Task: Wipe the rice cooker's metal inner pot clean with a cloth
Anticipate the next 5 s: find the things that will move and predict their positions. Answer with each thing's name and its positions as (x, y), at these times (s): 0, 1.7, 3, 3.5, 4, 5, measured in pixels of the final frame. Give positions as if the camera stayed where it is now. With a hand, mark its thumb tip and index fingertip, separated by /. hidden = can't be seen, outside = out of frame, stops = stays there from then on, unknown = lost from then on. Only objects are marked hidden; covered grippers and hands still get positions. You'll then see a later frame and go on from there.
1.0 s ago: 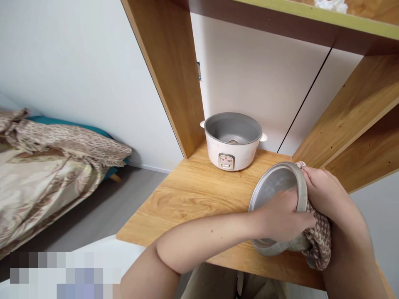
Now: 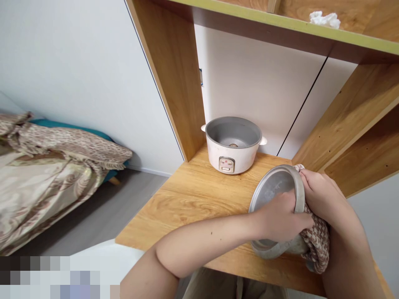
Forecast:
metal inner pot: (281, 211) hidden (281, 214) (281, 215) (282, 216) (304, 203)
brown and white checkered cloth: (317, 233) (314, 235) (317, 238) (317, 239) (319, 236) (324, 215)
right hand: (298, 173)/(303, 189) (299, 184)/(304, 194) (299, 175)/(303, 192) (299, 182)/(303, 192) (298, 174)/(303, 190) (318, 186)/(311, 166)

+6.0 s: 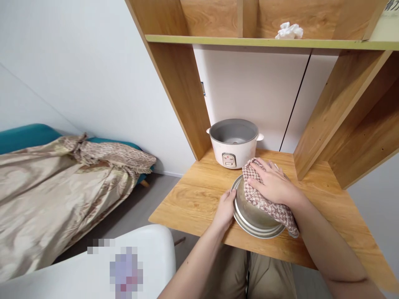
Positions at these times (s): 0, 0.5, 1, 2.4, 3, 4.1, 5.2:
brown and white checkered cloth: (267, 198) (261, 200) (260, 200) (259, 198) (258, 197) (263, 197) (263, 197)
right hand: (248, 179)/(249, 164) (243, 183)/(246, 167) (243, 182)/(247, 167) (242, 183)/(251, 164) (239, 192)/(247, 167) (245, 180)/(256, 163) (245, 179)/(254, 164)

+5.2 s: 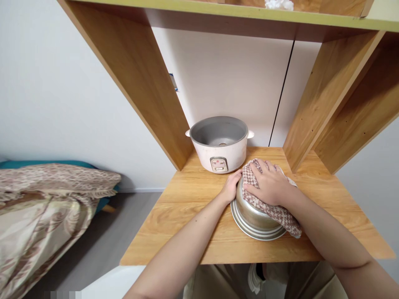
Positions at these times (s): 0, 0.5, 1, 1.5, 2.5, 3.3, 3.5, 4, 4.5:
right hand: (244, 184)/(250, 164) (244, 183)/(250, 164) (244, 184)/(250, 169) (244, 183)/(250, 177) (246, 181)/(251, 168) (247, 180)/(253, 173) (247, 180)/(253, 173) (247, 180)/(253, 173) (246, 179)/(250, 177)

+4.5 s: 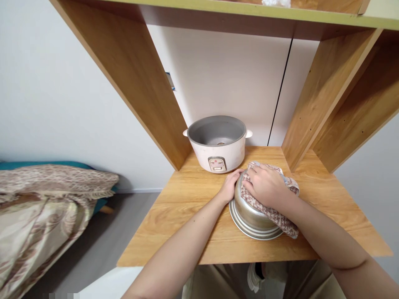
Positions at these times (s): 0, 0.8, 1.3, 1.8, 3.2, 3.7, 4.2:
right hand: (244, 179)/(248, 177) (239, 189)/(243, 168) (242, 183)/(246, 179) (242, 183)/(245, 178) (246, 179)/(251, 174) (247, 178)/(252, 170) (242, 181)/(244, 165)

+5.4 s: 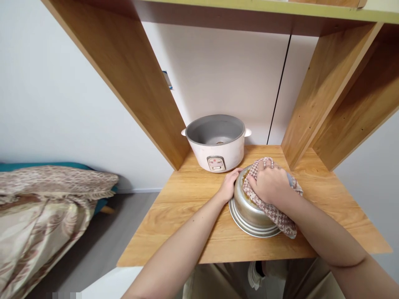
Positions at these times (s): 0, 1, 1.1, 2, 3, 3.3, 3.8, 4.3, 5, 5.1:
brown and white checkered cloth: (271, 195) (264, 197) (263, 199) (263, 199) (265, 197) (265, 196) (266, 195) stops
right hand: (250, 174)/(261, 163) (239, 193)/(239, 169) (239, 196)/(238, 171) (238, 194)/(234, 176) (242, 181)/(238, 170) (241, 183)/(238, 172) (242, 190)/(246, 192) (241, 193)/(243, 170) (245, 186)/(248, 176) (244, 186)/(248, 172)

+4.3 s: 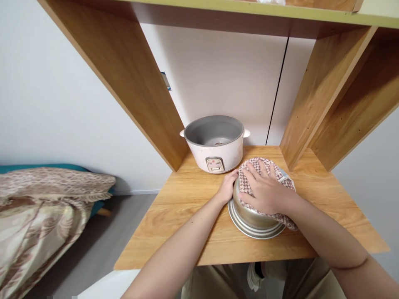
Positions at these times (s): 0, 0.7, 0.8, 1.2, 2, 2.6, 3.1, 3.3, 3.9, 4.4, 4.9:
right hand: (240, 194)/(242, 171) (243, 186)/(247, 177) (243, 187)/(247, 172) (245, 183)/(249, 178) (246, 181)/(250, 171) (245, 181)/(247, 170) (244, 181)/(242, 169) (244, 181)/(243, 169) (244, 181)/(246, 166) (244, 182)/(246, 164) (245, 180)/(248, 172)

